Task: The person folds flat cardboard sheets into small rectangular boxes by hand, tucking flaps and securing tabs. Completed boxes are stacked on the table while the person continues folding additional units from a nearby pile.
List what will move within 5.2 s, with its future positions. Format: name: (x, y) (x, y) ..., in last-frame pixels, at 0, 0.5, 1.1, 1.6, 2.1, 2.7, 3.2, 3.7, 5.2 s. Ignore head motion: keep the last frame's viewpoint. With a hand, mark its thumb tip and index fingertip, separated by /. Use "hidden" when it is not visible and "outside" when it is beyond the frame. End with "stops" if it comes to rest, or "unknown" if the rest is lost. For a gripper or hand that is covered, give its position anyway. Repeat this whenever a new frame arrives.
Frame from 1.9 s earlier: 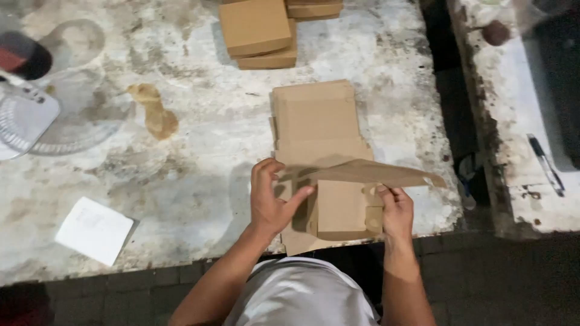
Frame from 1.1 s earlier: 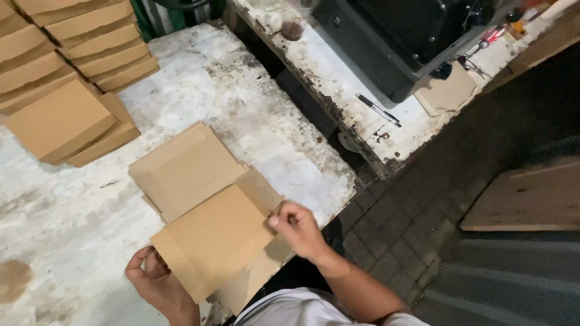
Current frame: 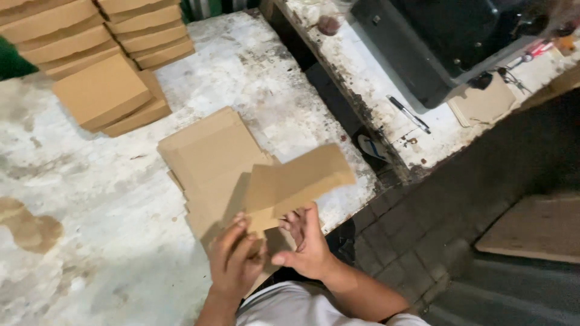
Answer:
brown cardboard box: (283, 197) (289, 204) (302, 226) (310, 227) (302, 214) (258, 216) (257, 217) (234, 231) (233, 218)
left hand: (265, 244)/(252, 235) (248, 231)/(247, 229) (261, 223)/(260, 222) (262, 233)/(268, 230) (258, 228)/(261, 214) (223, 218)/(222, 200) (226, 210)/(214, 197) (303, 229)/(278, 225) (271, 227)/(277, 228)
right hand: (278, 258)/(296, 218) (286, 208)/(288, 204) (272, 218)/(279, 219) (265, 213)/(272, 211) (262, 231)/(271, 224) (305, 190)/(284, 176) (282, 202)/(286, 198) (279, 226)/(286, 200) (281, 223)/(285, 215)

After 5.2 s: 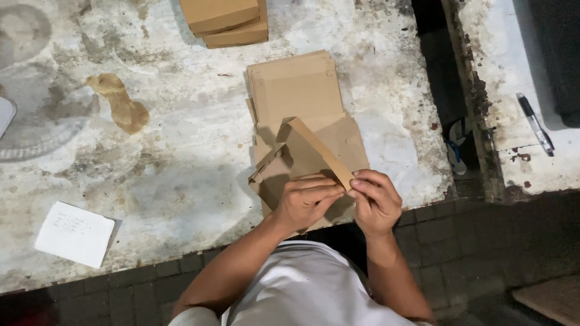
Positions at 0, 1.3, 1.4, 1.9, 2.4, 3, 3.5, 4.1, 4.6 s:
brown cardboard box: (304, 165) (358, 160) (357, 159) (357, 159) (338, 163) (348, 160) (351, 160) (353, 165) (345, 163)
left hand: (342, 187)/(348, 191) (331, 171)/(323, 152) (335, 173)/(326, 154) (340, 184)/(342, 172) (304, 177)/(304, 157) (316, 184)/(320, 180) (321, 184)/(325, 182) (323, 184)/(327, 179) (318, 186)/(322, 182)
right hand: (347, 188)/(353, 182) (363, 161)/(392, 147) (337, 184)/(353, 175) (352, 190)/(350, 187) (343, 188)/(367, 159) (330, 183)/(334, 180) (330, 185)/(331, 189) (330, 188)/(333, 177) (335, 184)/(333, 177)

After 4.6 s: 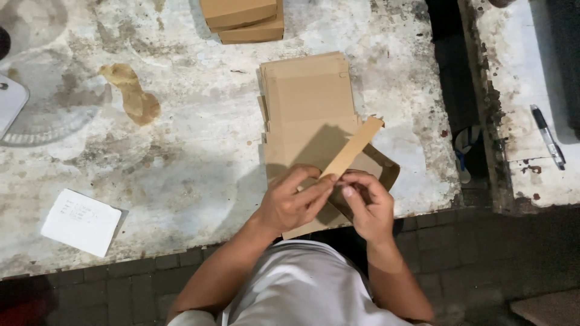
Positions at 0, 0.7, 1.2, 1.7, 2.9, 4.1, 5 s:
brown cardboard box: (358, 165) (332, 158) (332, 155) (333, 154) (331, 150) (334, 156) (328, 165)
left hand: (331, 187)/(335, 183) (287, 170)/(294, 154) (300, 175)/(310, 158) (301, 172)/(310, 158) (316, 186)/(327, 177) (327, 194)/(324, 179) (345, 195)/(361, 157)
right hand: (346, 186)/(344, 179) (329, 223)/(378, 163) (332, 194)/(342, 160) (334, 192)/(341, 163) (322, 190)/(340, 165) (374, 139)/(370, 127) (359, 161)/(354, 151)

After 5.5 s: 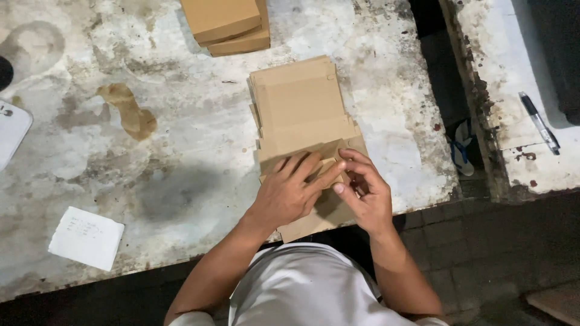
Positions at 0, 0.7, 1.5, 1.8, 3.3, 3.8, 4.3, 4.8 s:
brown cardboard box: (310, 168) (285, 170) (297, 158) (244, 92) outside (216, 4) stops
left hand: (324, 182)/(345, 164) (321, 195)/(328, 175) (270, 178)/(258, 158) (217, 114)/(206, 102) (255, 29)/outside (317, 212)/(327, 190) (312, 209)/(318, 193) (321, 210)/(322, 190)
right hand: (335, 184)/(341, 162) (333, 182)/(344, 157) (343, 178)/(342, 166) (328, 176)/(336, 147) (331, 186)/(326, 178) (362, 180)/(370, 167) (357, 176)/(364, 166) (351, 181)/(356, 171)

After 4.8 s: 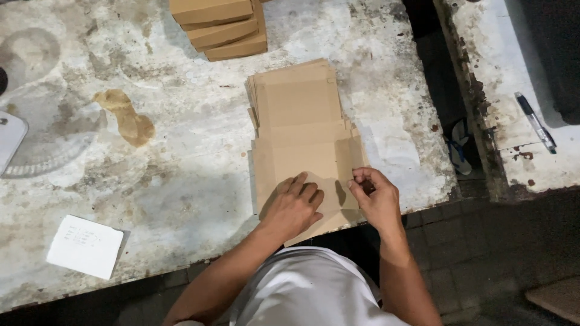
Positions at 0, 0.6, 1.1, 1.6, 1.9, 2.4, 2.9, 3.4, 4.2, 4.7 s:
brown die-cut cardboard sheet: (304, 145) (297, 145) (301, 142) (315, 125) (313, 130) (316, 125) (317, 123) (319, 123) (332, 126) (318, 130)
left hand: (320, 213)/(321, 193) (348, 218)/(342, 189) (319, 197)/(316, 206) (308, 198)/(308, 194) (320, 205)/(320, 202) (316, 183)/(318, 190) (322, 187)/(324, 185) (324, 188)/(325, 179) (327, 184)/(336, 183) (336, 182)/(340, 176)
right hand: (350, 184)/(355, 174) (355, 188)/(351, 185) (353, 182)/(356, 188) (362, 176)/(366, 181) (342, 184)/(357, 174) (333, 187)/(338, 182) (332, 191)/(340, 184) (331, 190)/(340, 182) (330, 188)/(336, 189) (357, 182)/(366, 176)

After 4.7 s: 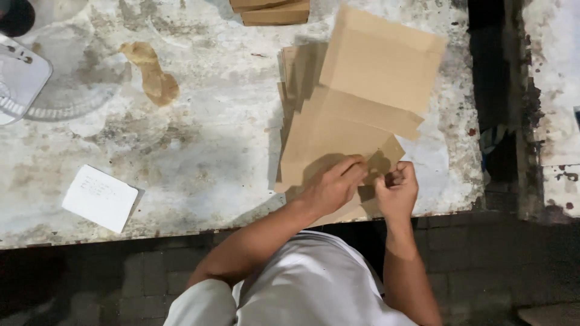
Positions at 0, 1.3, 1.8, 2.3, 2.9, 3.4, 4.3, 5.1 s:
brown die-cut cardboard sheet: (362, 113) (412, 117) (415, 129) (414, 139) (387, 111) (359, 121) (319, 143) (317, 151)
left hand: (364, 172)/(369, 167) (340, 168)/(341, 170) (343, 174)/(345, 173) (347, 178)/(344, 178) (348, 170)/(335, 166) (316, 179)/(318, 142) (352, 156)/(358, 150) (354, 168)/(357, 164)
right hand: (379, 176)/(391, 171) (350, 175)/(350, 170) (347, 179)/(349, 168) (349, 180)/(351, 168) (348, 187)/(355, 166) (388, 172)/(420, 146) (365, 171)/(366, 163) (358, 165)/(359, 170)

